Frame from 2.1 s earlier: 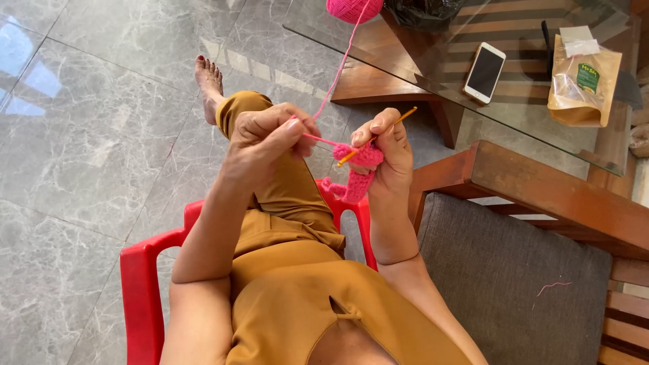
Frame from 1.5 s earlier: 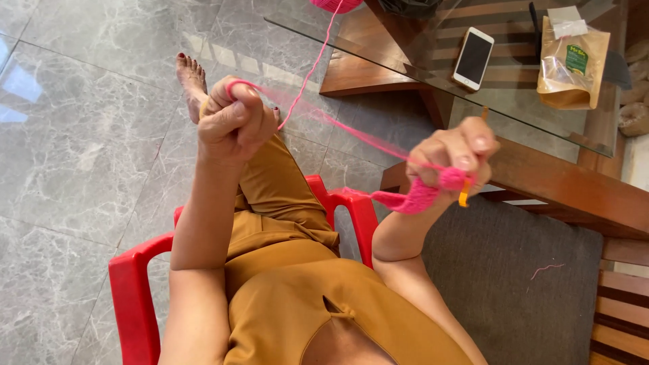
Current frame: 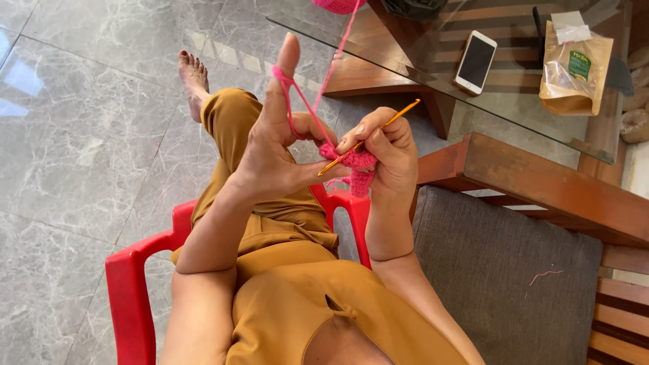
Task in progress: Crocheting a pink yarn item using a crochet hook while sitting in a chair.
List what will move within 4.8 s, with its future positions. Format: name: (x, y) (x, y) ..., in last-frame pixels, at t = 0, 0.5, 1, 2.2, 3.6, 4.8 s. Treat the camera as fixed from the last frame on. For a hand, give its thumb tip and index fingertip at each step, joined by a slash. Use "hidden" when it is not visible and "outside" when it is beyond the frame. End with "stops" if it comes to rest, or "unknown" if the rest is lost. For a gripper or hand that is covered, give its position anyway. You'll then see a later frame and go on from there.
orange crochet hook: (369, 137) (377, 121) (363, 131) (393, 186) (390, 139) (411, 146)
pink crocheted piece: (357, 165) (353, 147) (344, 143) (316, 178) (343, 179) (349, 171)
left hand: (353, 167)/(282, 49) (353, 135)/(279, 51) (340, 121)/(283, 50) (320, 165)/(327, 76) (338, 168)/(323, 95) (333, 157)/(325, 104)
right hand: (372, 132)/(361, 134) (382, 117)/(369, 115) (356, 131)/(353, 123) (374, 183)/(381, 179) (408, 138)/(396, 132) (421, 148)/(411, 144)

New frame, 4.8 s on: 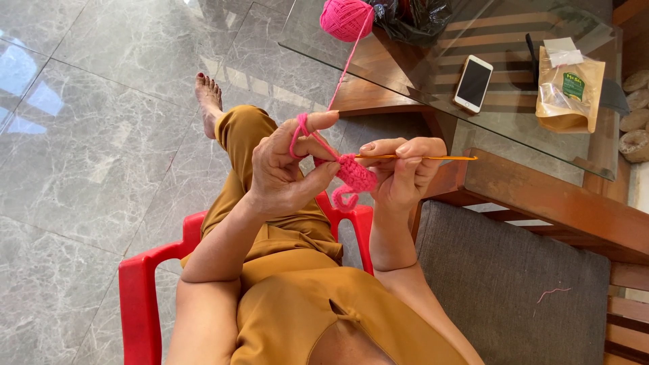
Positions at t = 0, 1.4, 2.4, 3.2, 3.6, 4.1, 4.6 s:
orange crochet hook: (411, 157) (380, 148) (357, 143) (372, 174) (379, 176) (401, 157) (390, 157)
pink crocheted piece: (353, 178) (343, 167) (335, 148) (331, 162) (318, 168) (343, 169) (340, 167)
left hand: (338, 164)/(331, 117) (341, 154)/(319, 108) (328, 145)/(315, 97) (323, 139)/(300, 84) (318, 153)/(314, 101) (341, 154)/(326, 102) (337, 154)/(319, 105)
right hand: (420, 159)/(411, 155) (390, 148)/(383, 145) (361, 148)/(354, 141) (367, 173)/(370, 165) (370, 174)/(369, 170) (407, 163)/(406, 155) (397, 165)/(394, 158)

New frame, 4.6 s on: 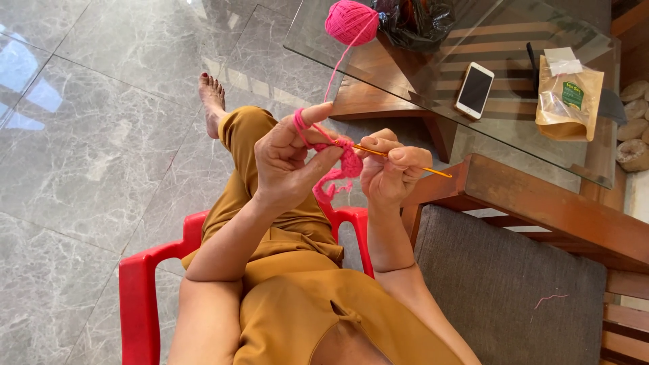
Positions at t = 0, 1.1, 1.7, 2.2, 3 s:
orange crochet hook: (393, 158) (401, 172) (392, 190) (393, 182) (384, 125)
pink crocheted piece: (344, 167) (335, 170) (318, 182) (319, 178) (365, 152)
left hand: (341, 154)/(325, 105) (334, 168)/(332, 129) (328, 175)/(337, 128) (325, 166)/(340, 125) (325, 122)/(337, 129)
right hand: (400, 166)/(397, 159) (403, 178)/(394, 174) (387, 198)/(380, 193) (389, 183)/(382, 182) (398, 116)/(386, 119)

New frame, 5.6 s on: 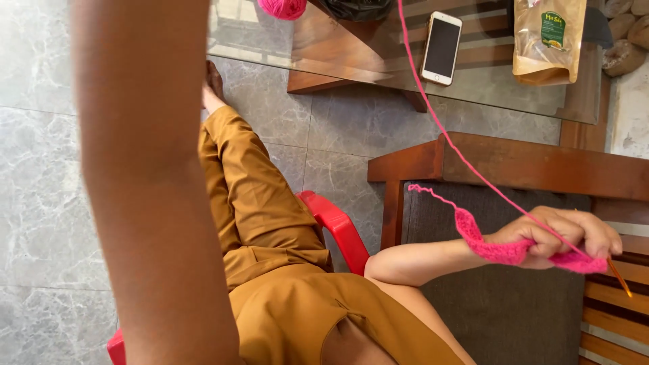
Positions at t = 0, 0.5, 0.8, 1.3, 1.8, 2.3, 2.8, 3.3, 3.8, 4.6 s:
orange crochet hook: (612, 266) (450, 174) (339, 112) (415, 113) (392, 147) (366, 159) (367, 168) (353, 195) (371, 165) (371, 172)
pink crocheted piece: (512, 250) (440, 154) (330, 144) (387, 151) (370, 180) (350, 190) (328, 188) (320, 193) (331, 194) (336, 197)
right hand: (599, 265)/(619, 254) (488, 133)/(504, 119) (338, 104)/(330, 107) (427, 105)/(413, 107) (405, 137)/(393, 141) (373, 151)/(364, 156) (371, 173)/(357, 160) (351, 190)/(343, 188) (386, 169)/(373, 162) (378, 173)/(368, 169)

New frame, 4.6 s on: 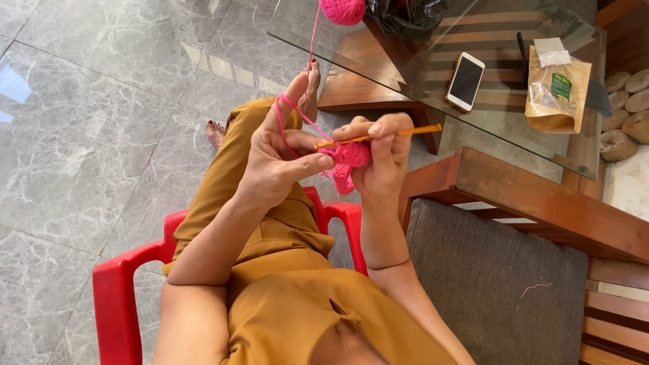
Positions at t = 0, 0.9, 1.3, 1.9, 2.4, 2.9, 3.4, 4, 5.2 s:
orange crochet hook: (377, 137) (388, 157) (339, 166) (383, 174) (377, 140) (353, 143) (360, 166) (385, 176) (364, 141)
pink crocheted piece: (346, 162) (345, 157) (319, 131) (323, 157) (328, 176) (336, 169) (336, 165) (327, 158) (348, 168)
left hand: (329, 159)/(300, 82) (327, 152)/(317, 114) (320, 124)/(290, 103) (317, 147)/(268, 64) (325, 152)/(320, 131) (334, 147)/(320, 125) (332, 152)/(302, 75) (320, 149)/(279, 79) (345, 160)/(332, 106)
right hand: (384, 137)/(375, 135) (376, 155)/(369, 150) (336, 169)/(335, 164) (375, 169)/(369, 162) (384, 141)/(371, 139) (360, 146)/(351, 144) (355, 167)/(357, 170) (380, 181)/(378, 171) (382, 141)/(372, 136)

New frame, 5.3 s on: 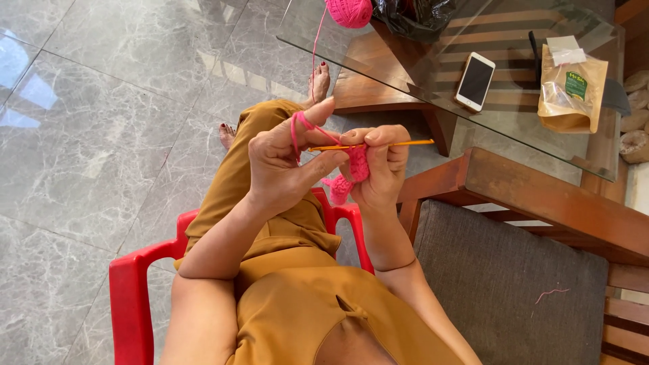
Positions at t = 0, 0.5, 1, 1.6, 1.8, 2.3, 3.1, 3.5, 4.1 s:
orange crochet hook: (370, 145) (360, 166) (377, 159) (372, 177) (366, 170) (382, 170) (396, 163) (377, 186) (393, 159)
pink crocheted piece: (352, 168) (342, 163) (340, 169) (343, 182) (340, 174) (336, 173) (335, 175) (320, 169) (326, 173)
left hand: (348, 160)/(332, 104) (342, 155)/(322, 99) (331, 158)/(312, 95) (337, 172)/(321, 109) (326, 160)/(306, 103) (318, 153)/(298, 90) (324, 155)/(310, 103) (314, 143)/(305, 100) (318, 154)/(310, 111)
right hand: (384, 145)/(375, 141) (353, 173)/(350, 168) (382, 169)/(373, 162) (372, 189)/(368, 187) (366, 182)/(359, 179) (382, 178)/(376, 172) (395, 168)/(389, 163) (367, 194)/(363, 185) (394, 161)/(390, 158)

